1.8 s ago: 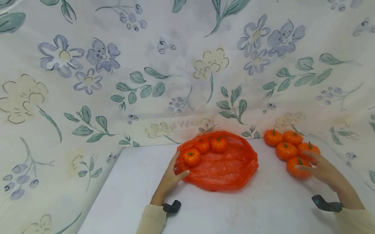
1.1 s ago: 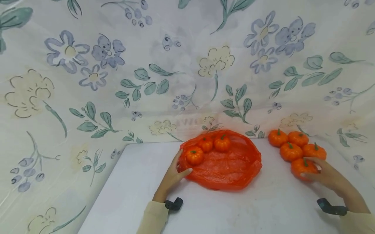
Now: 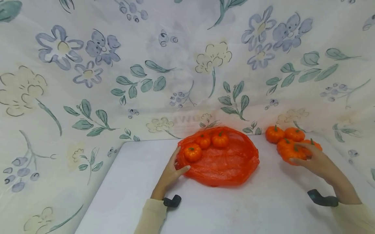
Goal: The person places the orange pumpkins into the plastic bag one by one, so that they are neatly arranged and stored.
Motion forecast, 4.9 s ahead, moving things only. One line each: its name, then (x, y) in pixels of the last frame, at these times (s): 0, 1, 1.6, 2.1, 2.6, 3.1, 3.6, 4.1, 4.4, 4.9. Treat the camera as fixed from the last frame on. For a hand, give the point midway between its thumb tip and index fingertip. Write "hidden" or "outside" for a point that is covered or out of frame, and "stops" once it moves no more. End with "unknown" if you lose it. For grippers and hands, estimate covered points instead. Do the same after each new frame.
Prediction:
small orange pumpkin: (294, 153) (237, 140) (234, 144) (235, 145) (235, 144) stops
right hand: (280, 150) (225, 138) (222, 142) (223, 142) (226, 141) (227, 141) (227, 140) (228, 141) (231, 141) (276, 137)

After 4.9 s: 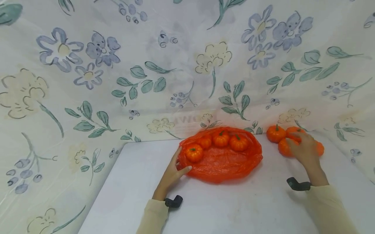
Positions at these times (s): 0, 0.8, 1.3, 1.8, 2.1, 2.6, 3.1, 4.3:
small orange pumpkin: (287, 148) (288, 147) (289, 148) (290, 142) (282, 137) (249, 133) (223, 137) (205, 153)
right hand: (277, 136) (277, 143) (276, 144) (276, 138) (267, 134) (237, 134) (212, 137) (194, 154)

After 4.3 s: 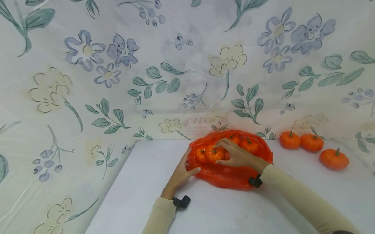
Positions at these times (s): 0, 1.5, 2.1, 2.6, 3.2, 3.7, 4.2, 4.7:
small orange pumpkin: (216, 155) (213, 168) stops
right hand: (204, 155) (204, 169) (203, 168) (220, 152) (283, 145) (330, 151) (325, 157) (326, 158)

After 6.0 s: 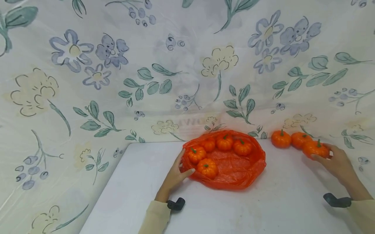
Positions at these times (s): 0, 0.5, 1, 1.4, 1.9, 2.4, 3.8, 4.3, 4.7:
small orange pumpkin: (316, 150) (313, 149) (311, 149) (307, 147) (300, 145) (292, 145) (253, 140) (238, 140) (226, 140)
right hand: (306, 147) (303, 147) (300, 145) (296, 142) (288, 141) (279, 142) (242, 139) (228, 138) (216, 138)

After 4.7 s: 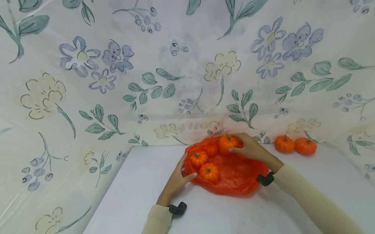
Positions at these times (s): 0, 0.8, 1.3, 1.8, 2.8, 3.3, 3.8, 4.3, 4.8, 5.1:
small orange pumpkin: (229, 144) (217, 152) (218, 155) (218, 159) stops
right hand: (219, 142) (207, 151) (209, 154) (209, 158) (214, 154) (242, 140) (280, 134) (299, 142) (297, 146) (298, 147)

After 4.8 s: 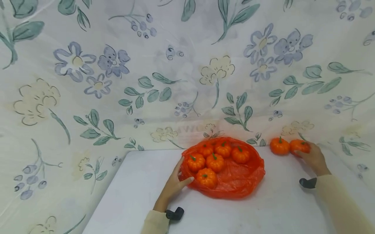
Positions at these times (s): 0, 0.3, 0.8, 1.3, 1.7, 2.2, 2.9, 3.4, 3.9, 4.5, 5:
small orange pumpkin: (299, 147) (300, 147) (300, 146) (292, 143) (276, 139) (259, 142) (236, 144) (227, 145) (230, 151) (234, 156) (235, 158)
right hand: (290, 146) (292, 147) (294, 145) (282, 143) (267, 141) (250, 144) (227, 145) (218, 146) (222, 152) (225, 156) (226, 160)

